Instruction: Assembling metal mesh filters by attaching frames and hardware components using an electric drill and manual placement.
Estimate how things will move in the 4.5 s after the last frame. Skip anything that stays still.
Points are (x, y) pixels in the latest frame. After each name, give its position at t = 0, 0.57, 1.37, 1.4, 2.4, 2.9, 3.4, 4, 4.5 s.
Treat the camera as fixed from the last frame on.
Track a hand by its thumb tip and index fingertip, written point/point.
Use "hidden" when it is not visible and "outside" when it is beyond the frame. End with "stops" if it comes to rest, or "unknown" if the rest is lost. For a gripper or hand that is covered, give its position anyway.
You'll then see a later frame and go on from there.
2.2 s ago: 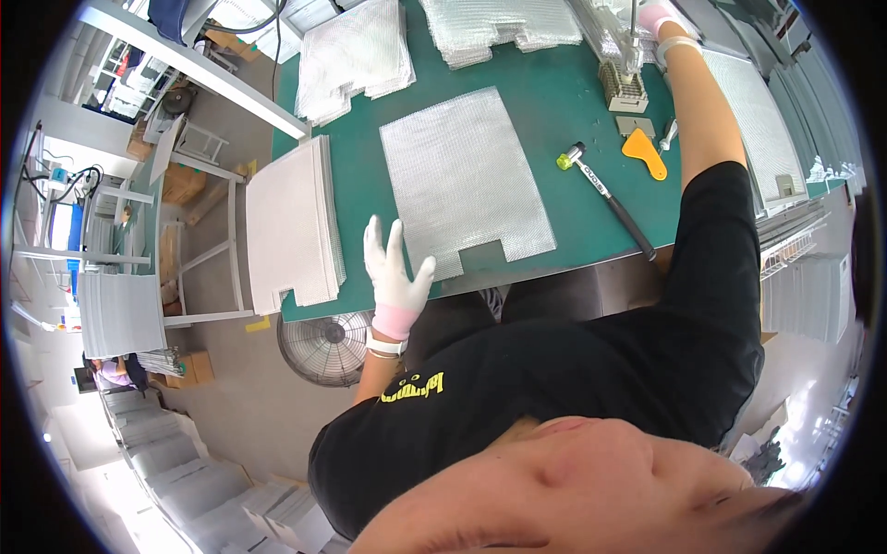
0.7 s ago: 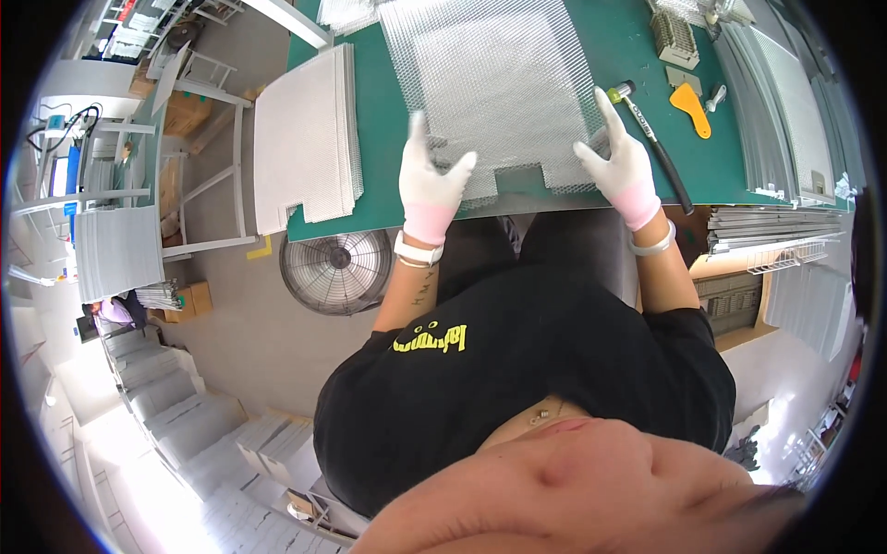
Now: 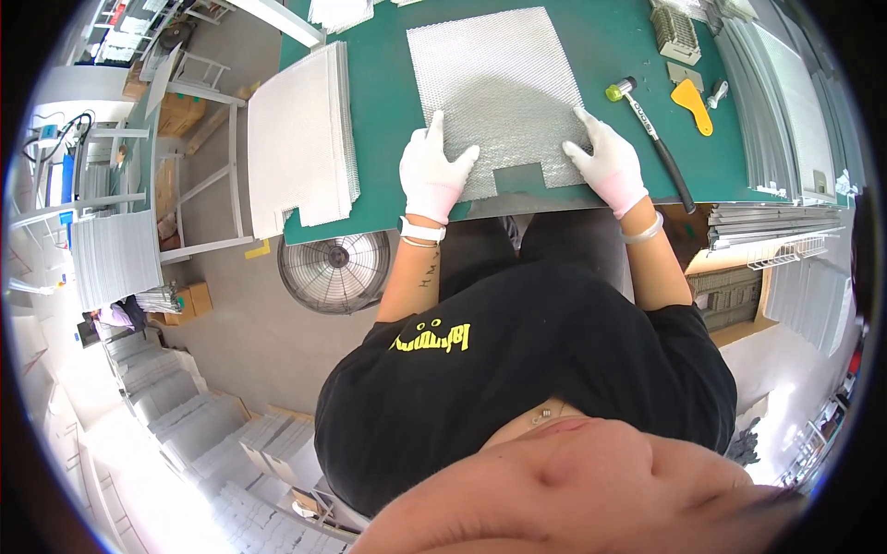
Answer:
notched metal mesh sheet: (499, 100) (504, 99) (505, 125) (505, 125) (511, 129) (509, 138) (504, 137) (505, 137) (518, 154)
gray plastic latch: (683, 76) (681, 73) (622, 54) (622, 54) (537, 240) (530, 235) (523, 238) (522, 230) (570, 246)
left hand: (476, 151)/(438, 113) (472, 147)/(452, 103) (494, 234)/(503, 227) (493, 232)/(501, 223) (493, 216)/(506, 218) (496, 225)/(509, 227) (516, 230)/(525, 238) (511, 257)/(521, 243) (567, 210)/(580, 166)
right hand: (570, 145)/(580, 110) (666, 67)/(688, 64) (659, 60)/(662, 40) (647, 62)/(650, 39) (537, 241)/(528, 232) (535, 232)/(531, 225) (559, 213)/(550, 211) (546, 220)/(535, 224) (588, 222)/(571, 217)

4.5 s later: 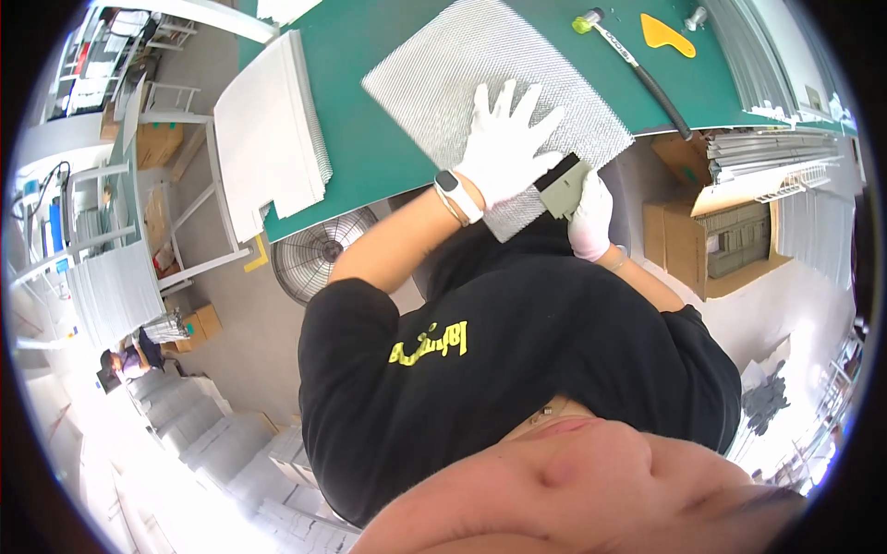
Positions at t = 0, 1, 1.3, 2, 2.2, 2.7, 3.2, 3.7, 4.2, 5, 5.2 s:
notched metal mesh sheet: (492, 105) (502, 118) (493, 94) (454, 21) stops
gray plastic latch: (564, 191) (564, 197) (552, 163) (469, 77) stops
aluminum frame strip: hidden hidden hidden hidden hidden hidden hidden (745, 162) (681, 140) (611, 154) (579, 146)
left hand: (555, 155)/(560, 107) (554, 177)/(565, 138) (535, 142)/(548, 113) (505, 153)/(517, 120) (550, 217)/(567, 196) (544, 225)/(558, 209) (535, 223)/(545, 209) (604, 201)/(608, 182) (611, 144)/(623, 126) (429, 174)/(414, 149) (456, 206)/(428, 175)
right hand: (580, 167)/(561, 166) (564, 171)/(553, 169) (533, 179)/(521, 176) (719, 180)/(715, 186) (722, 190)/(720, 194) (730, 188)/(721, 192) (726, 196)/(726, 209) (670, 152)/(654, 161) (612, 204)/(559, 220) outside (543, 17)/(528, 22)

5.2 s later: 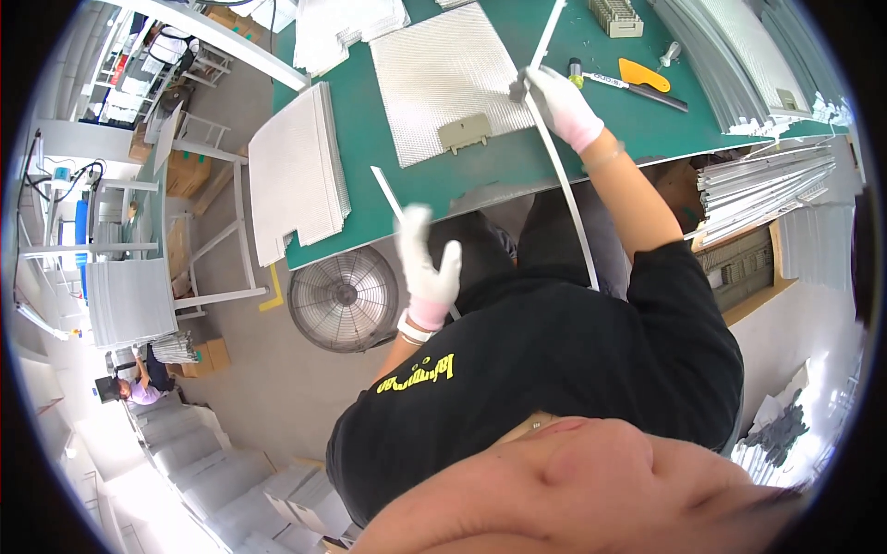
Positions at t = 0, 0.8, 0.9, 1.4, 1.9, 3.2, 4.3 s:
gray plastic latch: (464, 132) (467, 137) (466, 136) (461, 135) (461, 130) (459, 132) (468, 152)
aluminum frame strip: (565, 187) (570, 193) (571, 194) (571, 198) (571, 193) (571, 192) (585, 197)
left hand: (456, 245)/(431, 218) (526, 117)/(529, 111) (527, 114)/(529, 108) (534, 118)/(530, 110) (527, 109)/(528, 102) (522, 108)/(520, 102) (366, 166)/(392, 149)
right hand: (525, 73)/(514, 79) (570, 189)/(563, 158) (570, 190)/(564, 159) (573, 195)/(564, 164) (572, 194)/(565, 163) (571, 190)/(561, 162) (526, 118)/(529, 118)

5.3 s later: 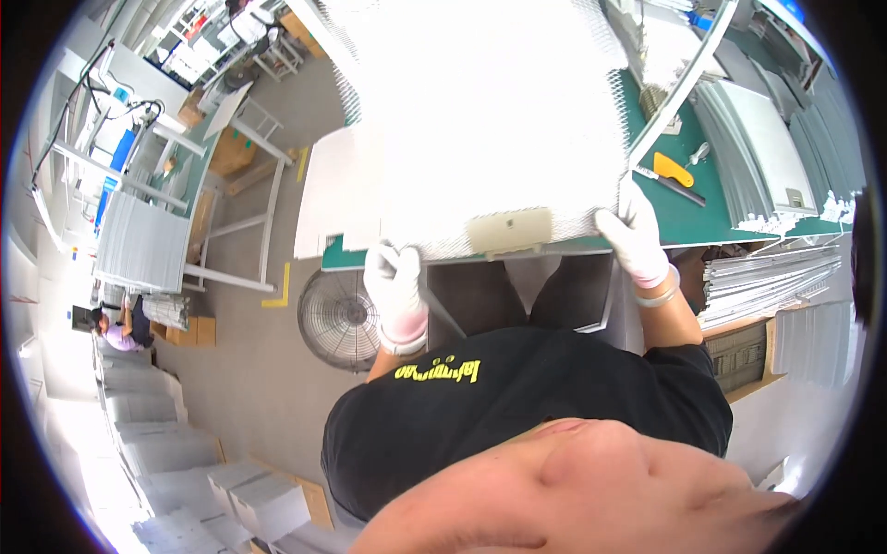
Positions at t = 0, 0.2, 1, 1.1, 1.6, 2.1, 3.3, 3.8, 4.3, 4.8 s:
notched metal mesh sheet: (492, 111) (468, 69) (523, 20) (520, 32) (528, 86) (532, 129) (541, 156) (547, 282) (546, 290) (543, 298)
gray plastic latch: (509, 229) (492, 195) (531, 117) (529, 132) (531, 175) (531, 199) (558, 175) (530, 197) (532, 205) (529, 212)
aluminum frame strip: (614, 263) (614, 228) (615, 161) (620, 148) (613, 156) (627, 141) (623, 145) (627, 230) (629, 243) (629, 250)
left hand: (408, 245)/(395, 229) (371, 215)/(361, 193) (447, 120)/(443, 107) (457, 137)/(452, 122) (442, 113)/(439, 103) (463, 162)/(456, 142) (428, 150)/(440, 147) (486, 253)/(504, 226) (487, 255)/(505, 235) (464, 236)/(481, 220)
right hand: (597, 207)/(593, 181) (598, 161)/(595, 143) (615, 117)/(615, 97) (606, 134)/(605, 115) (622, 97)/(619, 93) (606, 142)/(603, 129) (658, 131)/(651, 123) (486, 285)/(501, 257) (422, 289)/(438, 265) (620, 340)/(626, 315)

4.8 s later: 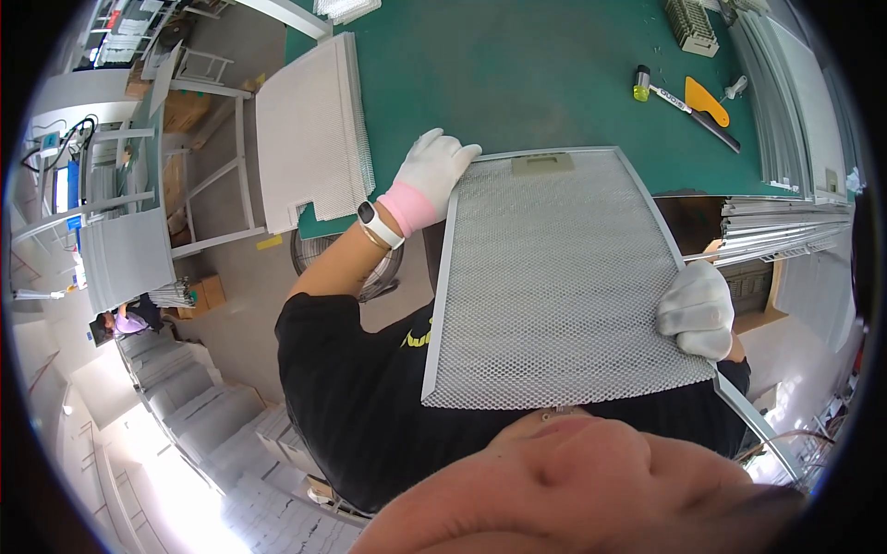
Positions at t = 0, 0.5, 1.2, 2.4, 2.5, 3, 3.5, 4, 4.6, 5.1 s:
notched metal mesh sheet: (559, 280) (557, 280) (555, 81) (551, 57) (543, 57) (572, 86) (553, 84) (549, 103) (529, 104) (518, 87)
gray plastic latch: (542, 165) (546, 162) (554, 156) (544, 137) (540, 138) (546, 146) (545, 149) (546, 169) (533, 177) (529, 170)
aluminum frame strip: (665, 233) (669, 236) (685, 130) (669, 106) (665, 104) (691, 128) (682, 119) (687, 138) (679, 145) (673, 133)
left hand: (458, 175)/(477, 154) (588, 179)/(605, 156) (349, 86)/(337, 61) (497, 142)/(446, 116) (477, 152)/(441, 121) (428, 84)/(402, 44) (389, 84)/(396, 71) (388, 65)/(389, 49) (406, 40)/(298, 21) (356, 43)/(316, 21)
right hand: (639, 365)/(652, 342) (681, 356)/(694, 335) (726, 66)/(719, 56) (763, 49)/(762, 37) (740, 37)/(732, 15) (755, 72)/(738, 51) unknown

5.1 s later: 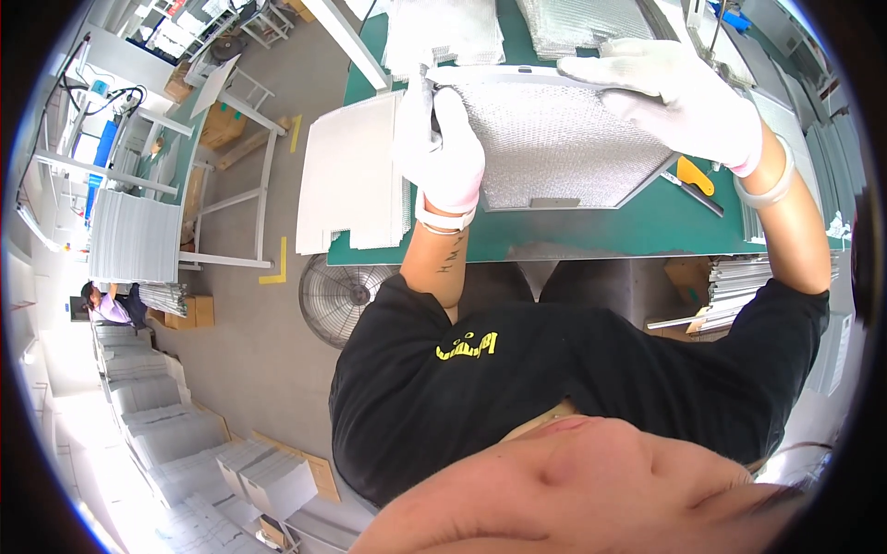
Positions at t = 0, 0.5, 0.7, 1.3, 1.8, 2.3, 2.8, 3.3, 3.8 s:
notched metal mesh sheet: (552, 143) (556, 151) (560, 155) (582, 160) (572, 146) (573, 126) (575, 124) (592, 150) (457, 123)
gray plastic latch: (554, 202) (558, 204) (562, 205) (570, 203) (569, 202) (536, 198) hidden hidden hidden
aluminum frame strip: (653, 173) (659, 175) (662, 176) (678, 171) (671, 154) (663, 135) (658, 132) (692, 165) (458, 106)
yellow plastic scraper: (693, 175) (693, 175) (693, 175) (693, 175) (697, 156) (539, 203) (525, 216) (604, 224) hidden
left hand: (441, 94)/(415, 69) (436, 103)/(414, 79) (436, 106)/(416, 85) (447, 137)/(424, 114) (427, 109)/(410, 82) (443, 75)/(420, 53) (453, 80)/(430, 55) (489, 110)/(479, 75) (611, 154)/(642, 152)
right hand: (622, 98)/(573, 72) (603, 103)/(553, 69) (529, 111)/(499, 72) (735, 100)/(731, 76) (701, 174)/(701, 159) (558, 212)/(560, 204) (551, 221)/(554, 216) (629, 230)/(631, 221) (689, 180)/(697, 165)

